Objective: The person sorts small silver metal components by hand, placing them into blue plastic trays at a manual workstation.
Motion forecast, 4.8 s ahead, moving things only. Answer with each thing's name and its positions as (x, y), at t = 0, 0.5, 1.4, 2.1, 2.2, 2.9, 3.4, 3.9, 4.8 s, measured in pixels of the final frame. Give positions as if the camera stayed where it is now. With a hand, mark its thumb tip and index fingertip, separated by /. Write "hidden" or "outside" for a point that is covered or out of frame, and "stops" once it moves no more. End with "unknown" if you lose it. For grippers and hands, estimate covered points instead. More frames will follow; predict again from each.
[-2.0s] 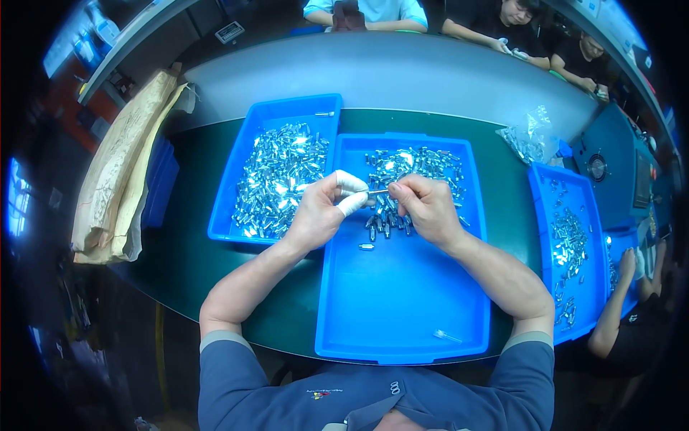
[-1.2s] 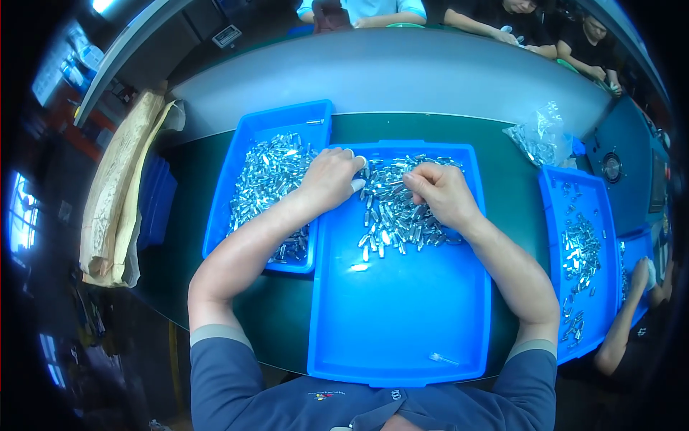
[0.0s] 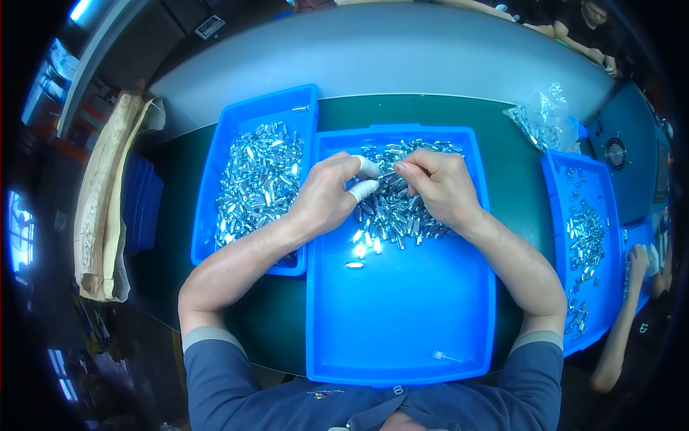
thin metal pin tool: (388, 175) (397, 150) (378, 176) (382, 167) (384, 166) (384, 171) (390, 156) (378, 167) (379, 173)
small silver metal component: hidden hidden (351, 169) (364, 168) (365, 169) (369, 174) (306, 131) hidden hidden
small silver metal component: hidden hidden hidden hidden hidden hidden hidden (350, 182) (368, 176)
left hand: (373, 186)/(372, 173) (301, 144)/(299, 130) (350, 175)/(348, 162) (358, 171)/(359, 160) unknown
right hand: (398, 166)/(401, 173) (408, 144)/(409, 160) (391, 169)/(393, 177) (396, 162)/(396, 170) (397, 159)/(397, 167) (396, 160)/(398, 174) (402, 149)/(403, 166) (393, 163)/(395, 174) (390, 167)/(398, 172)

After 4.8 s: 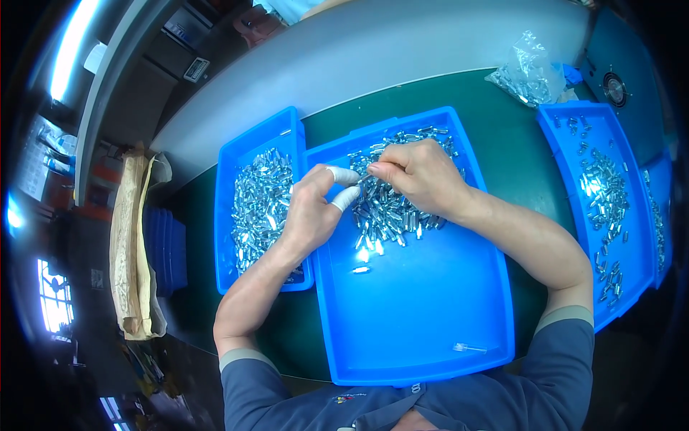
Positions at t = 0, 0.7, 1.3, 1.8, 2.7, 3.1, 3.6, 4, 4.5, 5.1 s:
thin metal pin tool: (365, 177) (364, 165) (366, 178) (363, 173) (369, 160) (366, 162) (364, 166) stops
small silver metal component: hidden hidden hidden hidden hidden hidden hidden (337, 173) (358, 176) (357, 175)
left hand: (357, 191)/(354, 178) (352, 205)/(346, 191) (345, 186)/(347, 174) (353, 188)/(353, 176) (341, 181)/(342, 159) (327, 175)/(333, 157) (331, 178)/(333, 165) (333, 179)/(336, 167) (361, 185)/(354, 173) (357, 187)/(353, 175)
right hand: (373, 169)/(384, 171) (375, 153)/(388, 170) (373, 168)/(385, 181) (373, 161)/(383, 176) (378, 143)/(387, 165) (374, 149)/(385, 169) (373, 154)/(385, 174) (371, 159)/(385, 176) (371, 164)/(383, 174) (369, 166)/(381, 173)

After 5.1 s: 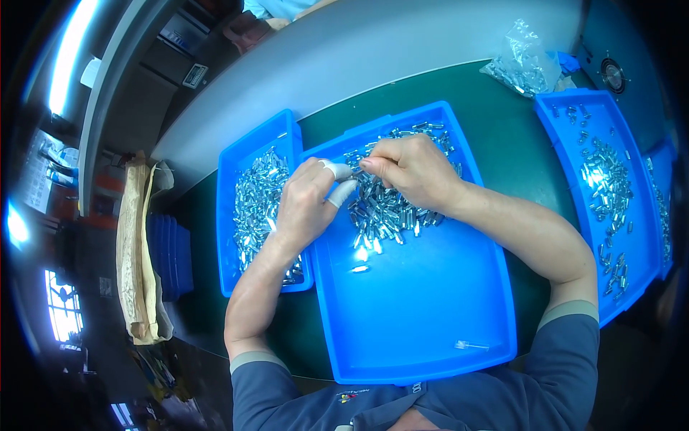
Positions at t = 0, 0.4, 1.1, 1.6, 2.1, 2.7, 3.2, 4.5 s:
thin metal pin tool: (357, 170) (364, 155) (357, 174) (357, 165) (359, 172) (361, 156) (359, 159) (361, 175)
small silver metal component: hidden hidden (335, 164) (348, 170) (351, 178) hidden hidden hidden
left hand: (352, 187)/(347, 175) (290, 168)/(283, 161) (338, 172)/(337, 161) (347, 177)/(345, 163) (349, 182)/(349, 171) (336, 173)/(337, 150) (342, 184)/(345, 165) (352, 187)/(346, 178)
right hand: (363, 166)/(376, 172) (372, 143)/(386, 165) (364, 164)/(378, 177) (367, 155)/(379, 168) (366, 158)/(378, 175) (370, 143)/(380, 163) (368, 148)/(380, 167) (367, 165)/(384, 171)

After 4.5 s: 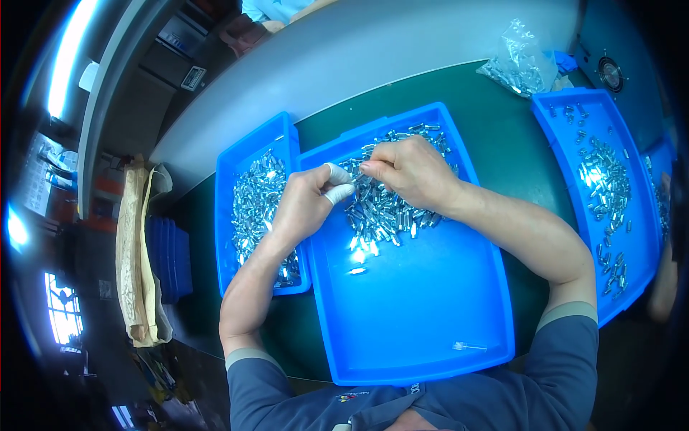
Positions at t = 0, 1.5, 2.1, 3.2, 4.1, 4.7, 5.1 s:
thin metal pin tool: (357, 178) (359, 163) (360, 160) (359, 158) (357, 166) stops
small silver metal component: (351, 182) (349, 169) (347, 166) hidden hidden hidden hidden
left hand: (349, 189)/(343, 181) (347, 177)/(345, 166) (341, 175)/(339, 167) (335, 175)/(338, 165) (347, 169)/(342, 169) (351, 175)/(344, 172) (347, 178)/(338, 174)
right hand: (363, 167)/(381, 173) (369, 153)/(380, 164) (368, 148)/(383, 165) (367, 146)/(385, 167) (363, 155)/(377, 171) stops

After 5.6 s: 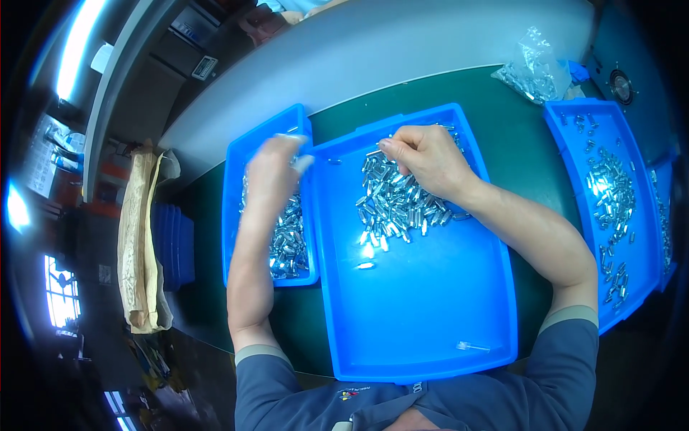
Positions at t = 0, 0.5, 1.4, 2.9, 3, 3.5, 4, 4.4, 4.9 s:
thin metal pin tool: (374, 153) (371, 164) (372, 153) (372, 147) (372, 147) (368, 166) (370, 169) (376, 145) (374, 151)
small silver metal component: (334, 162) (341, 160) (359, 155) hidden hidden hidden hidden hidden hidden
small silver metal component: hidden hidden hidden hidden hidden (350, 178) (365, 173) hidden hidden
left hand: (305, 159)/(299, 141) (342, 162)/(341, 157) (350, 157)/(351, 148) (354, 185)/(361, 163) (352, 187)/(356, 171) (348, 186)/(348, 174) (365, 182)/(362, 170) (306, 165)/(302, 156) (355, 181)/(358, 163)
right hand: (383, 142)/(396, 162) (378, 154)/(391, 169) (382, 145)/(388, 157) (384, 138)/(390, 155) (382, 138)/(388, 156) (376, 157)/(389, 170) (379, 161)/(395, 169) (384, 137)/(397, 157) (383, 143)/(394, 159)

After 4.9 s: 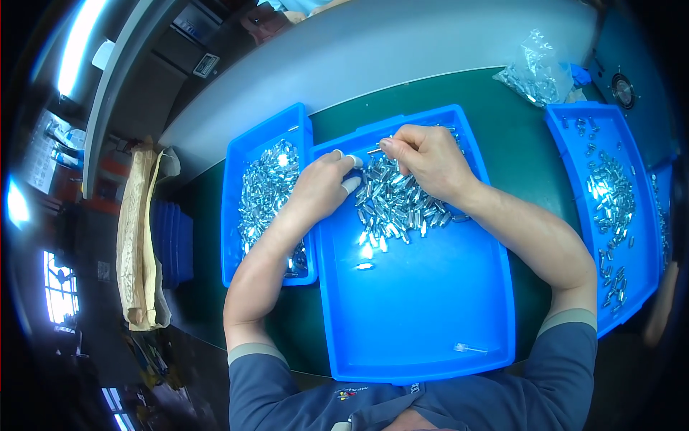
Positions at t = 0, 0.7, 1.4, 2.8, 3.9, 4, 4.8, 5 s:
thin metal pin tool: (375, 151) (372, 162) (374, 163) (371, 165) (373, 153) (374, 153) (373, 162) (373, 164)
small silver metal component: hidden (352, 172) (367, 167) (365, 169) hidden hidden hidden hidden
left hand: (355, 180)/(359, 163) (352, 180)/(350, 168) (364, 176)/(363, 165) (360, 178)/(356, 167) (364, 190)/(364, 176) (362, 190)/(363, 176) (361, 174)/(359, 162) (360, 176)/(358, 164)
right hand: (384, 143)/(395, 159) (381, 154)/(392, 165) (383, 155)/(397, 166) (381, 157)/(394, 168) (383, 145)/(393, 160) (383, 145)/(393, 161) (382, 152)/(394, 167) (381, 154)/(395, 171)

